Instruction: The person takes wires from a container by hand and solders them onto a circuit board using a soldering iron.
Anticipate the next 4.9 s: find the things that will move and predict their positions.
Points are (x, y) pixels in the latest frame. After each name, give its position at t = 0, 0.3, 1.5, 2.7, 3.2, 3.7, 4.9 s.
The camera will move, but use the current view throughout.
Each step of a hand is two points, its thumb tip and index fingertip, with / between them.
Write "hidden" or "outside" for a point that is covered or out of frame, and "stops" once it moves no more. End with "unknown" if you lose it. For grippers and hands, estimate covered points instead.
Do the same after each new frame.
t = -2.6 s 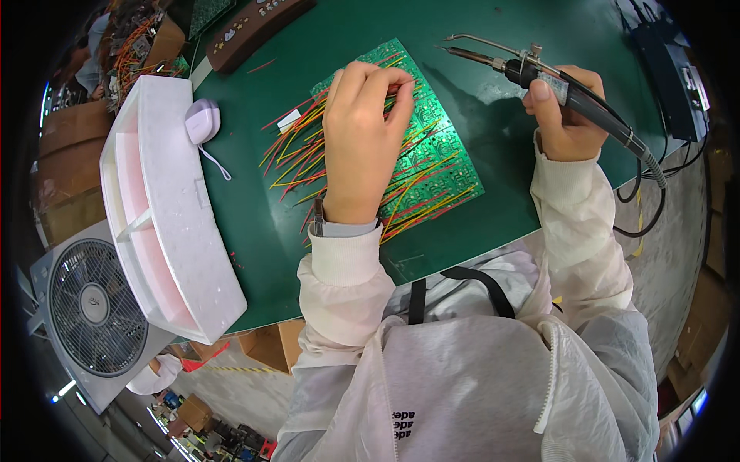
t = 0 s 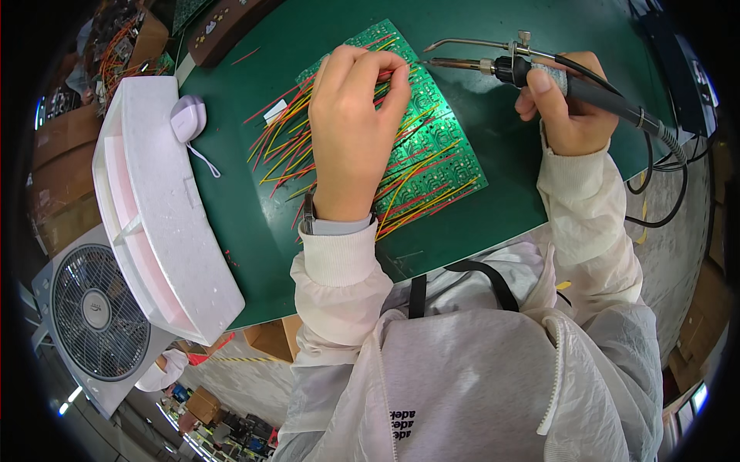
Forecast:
soldering iron with solder feeder: (543, 77) (544, 76) (538, 91) stops
right hand: (533, 72)/(541, 69) (532, 70)/(541, 67) (515, 99)/(537, 76) (517, 97)/(541, 79) (518, 95)/(546, 82) (518, 97)/(546, 85) (521, 91)/(544, 81)

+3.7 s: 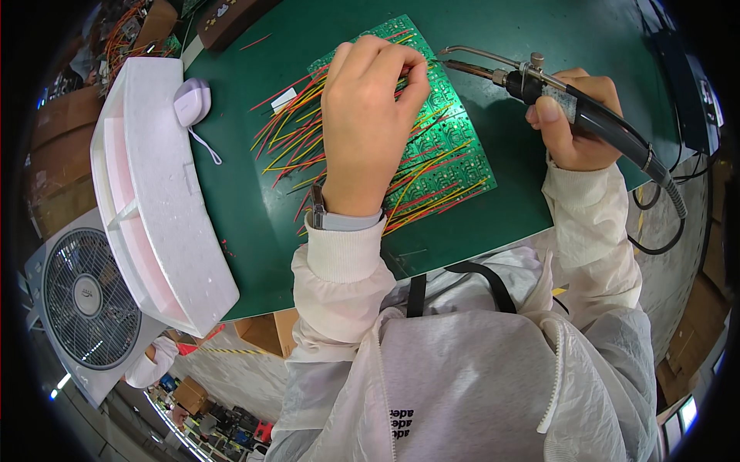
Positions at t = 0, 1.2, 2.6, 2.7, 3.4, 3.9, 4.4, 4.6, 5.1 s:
soldering iron with solder feeder: (554, 97) (555, 93) (571, 65) (571, 63) (583, 66) (583, 63) (579, 73) (580, 81) (579, 91)
left hand: (415, 69)/(412, 65) (415, 70)/(411, 66) (135, 126)/(134, 120) (146, 122)/(145, 114) (141, 114)/(144, 118) (100, 62)/(106, 56) (423, 65)/(418, 58) (422, 65)/(416, 58) (419, 68)/(411, 63)
right hand: (533, 102)/(560, 92) (536, 96)/(558, 88) (558, 58)/(573, 60) (561, 61)/(576, 63) (570, 60)/(583, 64) (567, 55)/(581, 58) (569, 65)/(584, 69) (570, 75)/(587, 76) (571, 85)/(587, 86)

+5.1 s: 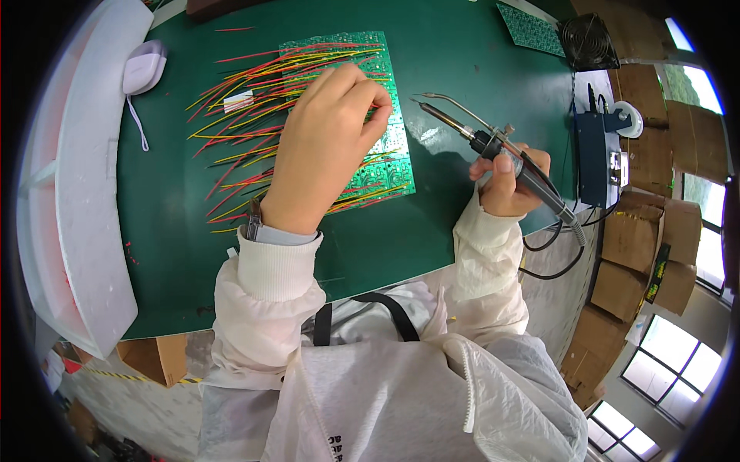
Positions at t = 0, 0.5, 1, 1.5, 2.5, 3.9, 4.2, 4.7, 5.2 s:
right hand: (504, 153)/(512, 154) (499, 152)/(504, 154) (493, 150)/(504, 156) (492, 150)/(503, 156) (491, 155)/(496, 156) (491, 163)/(503, 159) stops

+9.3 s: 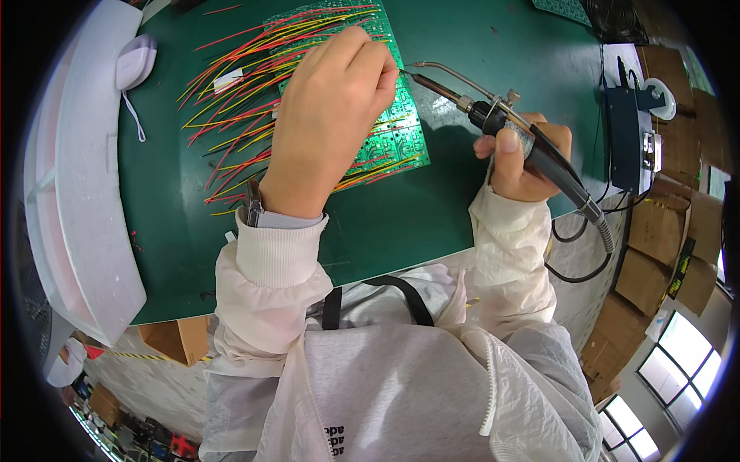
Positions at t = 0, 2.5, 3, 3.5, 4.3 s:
soldering iron with solder feeder: (513, 134) (511, 134) (514, 133) (531, 123) (536, 103)
right hand: (499, 128)/(522, 132) (494, 128)/(519, 132) (505, 127)/(523, 132) (519, 118)/(532, 124) (524, 98)/(537, 98)

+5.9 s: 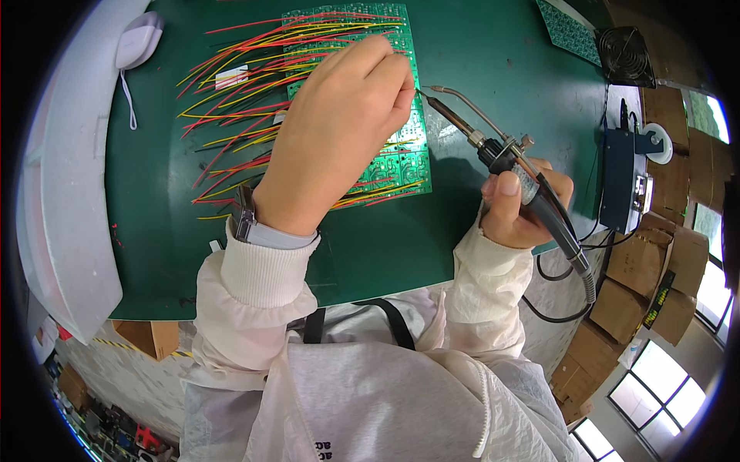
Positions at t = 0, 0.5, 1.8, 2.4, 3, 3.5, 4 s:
soldering iron with solder feeder: (518, 179) (519, 180) (536, 152) (533, 154) (532, 164) (529, 182) (532, 187)
thin red wire: hidden hidden hidden hidden (380, 80) (374, 97) (386, 102)
left hand: (392, 92)/(393, 85) (392, 91)/(395, 83) outside (98, 41)/(97, 43) (380, 75)/(376, 65) (388, 91)/(390, 82) (398, 94)/(401, 87)
right hand: (505, 169)/(525, 173) (505, 170)/(525, 174) (524, 148)/(536, 152) (519, 149)/(535, 153) (521, 157)/(539, 161) (521, 172)/(536, 175) (515, 181)/(537, 180)

